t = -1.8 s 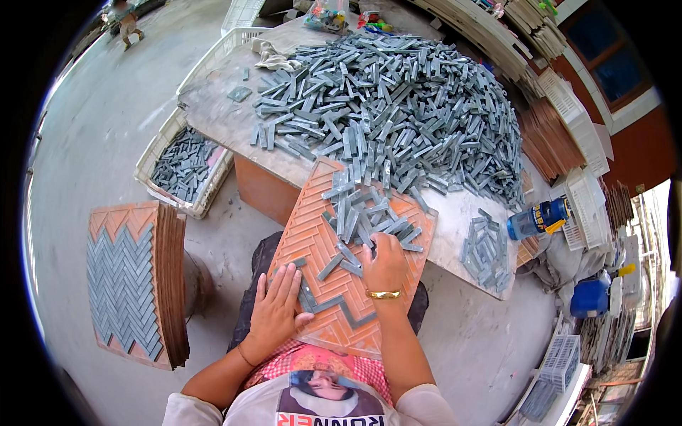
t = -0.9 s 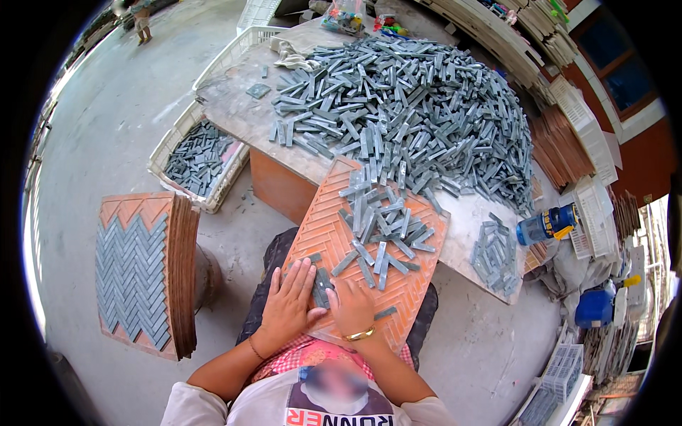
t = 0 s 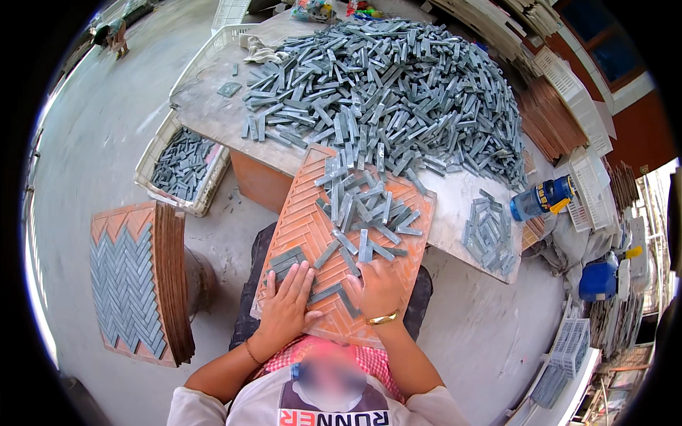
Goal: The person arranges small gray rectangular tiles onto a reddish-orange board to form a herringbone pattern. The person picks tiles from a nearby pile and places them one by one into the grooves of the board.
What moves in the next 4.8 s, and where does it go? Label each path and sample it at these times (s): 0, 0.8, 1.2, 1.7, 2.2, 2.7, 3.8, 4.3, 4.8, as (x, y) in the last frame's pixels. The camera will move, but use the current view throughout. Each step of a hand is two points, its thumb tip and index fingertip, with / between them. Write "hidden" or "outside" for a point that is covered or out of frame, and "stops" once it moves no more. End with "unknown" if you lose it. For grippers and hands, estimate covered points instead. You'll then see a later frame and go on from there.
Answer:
gray rectangular tile: (350, 262) (328, 282) stops
gray rectangular tile: (345, 242) (345, 242) (345, 242) (363, 254) (331, 273) stops
gray rectangular tile: (326, 253) (326, 253) (326, 253) (326, 253) (326, 253) (326, 253) (310, 256) stops
left hand: (323, 314)/(308, 272) (311, 319)/(315, 288) (316, 316)/(320, 294) (321, 297)/(321, 286) (314, 319)/(321, 289) (322, 325)/(317, 287) (299, 316)/(296, 285) (299, 305)/(293, 269) (336, 302)/(322, 257)
right hand: (354, 274)/(361, 265) (339, 280)/(337, 273) (349, 252)/(355, 242) (371, 260)/(362, 262) (343, 264)/(344, 261) (341, 271)/(340, 264) (313, 270)/(320, 254) (340, 251)/(345, 245) (366, 274)/(375, 267)

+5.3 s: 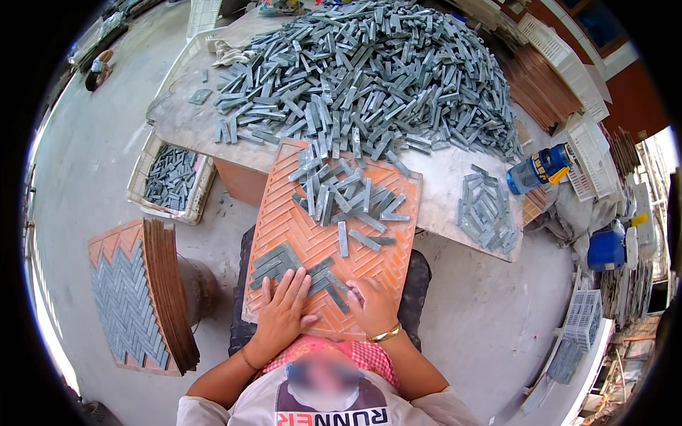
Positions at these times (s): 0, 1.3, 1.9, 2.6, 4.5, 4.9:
light gray rectangular tile: (343, 239) (343, 239) (340, 227) (348, 279) (350, 283) hidden
gray rectangular tile: (364, 241) (364, 241) (364, 241) (364, 241) (364, 241) (365, 267)
left hand: (319, 319)/(305, 279) (320, 318)/(330, 299) (239, 244)/(226, 215) (317, 310)/(325, 287) (336, 313)/(344, 281) (335, 314)/(343, 281)
right hand: (350, 294)/(349, 281) (345, 314)/(344, 303) (334, 229)/(343, 214) (355, 294)/(358, 287) (352, 272)/(356, 262) (369, 272)/(370, 260)

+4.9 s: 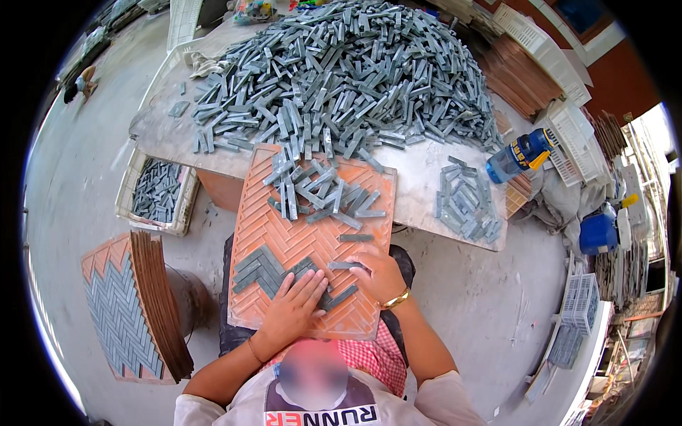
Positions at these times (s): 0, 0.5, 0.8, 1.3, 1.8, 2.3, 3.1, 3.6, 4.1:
gray rectangular tile: (344, 265) (343, 287) (343, 287) (349, 283) stops
dark gray rectangular tile: (356, 237) (356, 237) (356, 237) (356, 237) (356, 237) (365, 246) (368, 291) (367, 304) (366, 298)
right hand: (351, 270)/(351, 259) (351, 286)/(349, 276) (352, 283)/(350, 276) (348, 276)/(351, 273) (353, 276)/(355, 270) (368, 253)/(373, 241) (368, 301)/(372, 290) (364, 317)/(370, 307) (365, 310)/(371, 300)

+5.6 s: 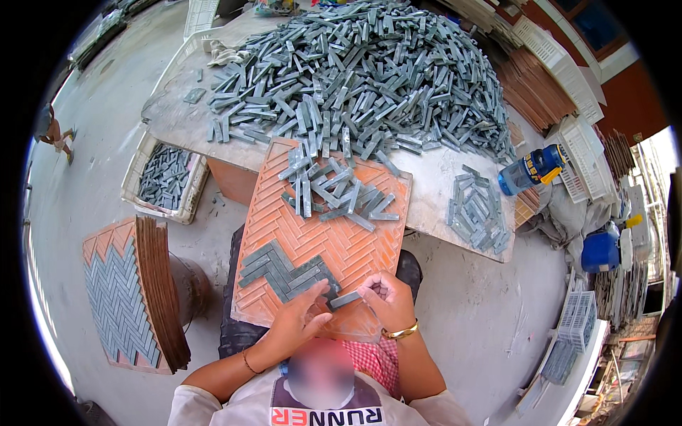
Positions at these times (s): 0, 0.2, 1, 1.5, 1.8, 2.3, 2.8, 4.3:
gray rectangular tile: (344, 300) (333, 303) (235, 287) (297, 292) (287, 314) (277, 296) hidden hidden
left hand: (327, 318)/(326, 292) (321, 310)/(325, 311) (242, 283)/(248, 277) (298, 310)/(301, 291) (289, 304)/(303, 306) (281, 302)/(289, 287) (131, 187)/(149, 186) (299, 303)/(291, 264)
right hand: (359, 289)/(364, 287) (353, 289)/(353, 286) (318, 283)/(316, 275) (311, 293)/(307, 283) (297, 262)/(284, 237) (294, 272)/(292, 264) (340, 224)/(340, 221) (314, 278)/(314, 272)

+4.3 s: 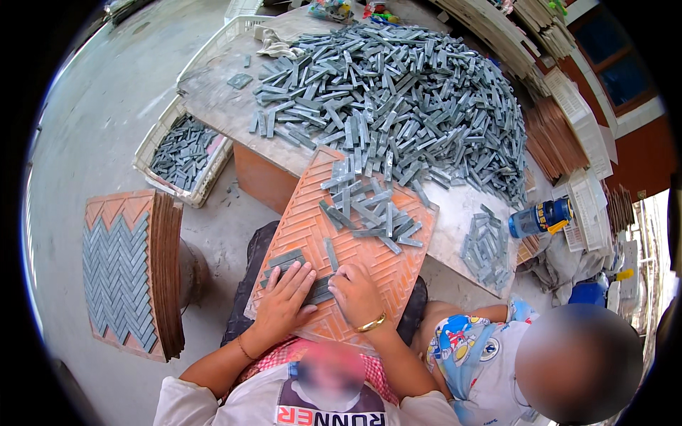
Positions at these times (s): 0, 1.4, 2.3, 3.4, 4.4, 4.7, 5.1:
gray rectangular tile: (331, 255) (246, 223) hidden hidden hidden hidden hidden
left hand: (312, 310)/(313, 271) (241, 220)/(249, 223) (395, 315)/(402, 308) (438, 317)/(438, 307) (428, 319)/(430, 316) (433, 315)/(434, 311) (435, 311)/(434, 305)
right hand: (332, 287)/(333, 282) (337, 280)/(344, 270) (375, 410)/(367, 408) (432, 387)/(409, 372) (407, 251)/(394, 183) (382, 272)/(364, 200) (397, 353)/(365, 319)

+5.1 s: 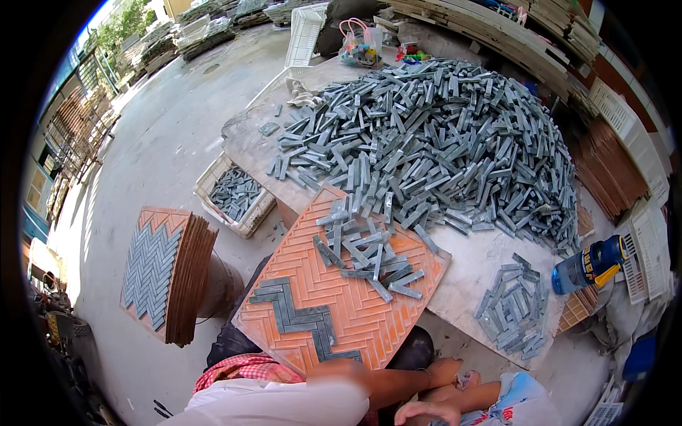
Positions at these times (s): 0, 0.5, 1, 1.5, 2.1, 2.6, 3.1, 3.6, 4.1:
left hand: (455, 376)/(457, 369) (441, 380)/(442, 375) (437, 379)/(437, 373) (456, 382)/(465, 376) (415, 397)/(428, 380) (390, 425)/(407, 400) (439, 399)/(457, 379) outside (437, 420)/outside
right hand: (371, 409)/(352, 366) outside outside (450, 414)/(457, 411) outside/(458, 425) outside outside (457, 400)/(450, 395) (447, 421)/(442, 417)

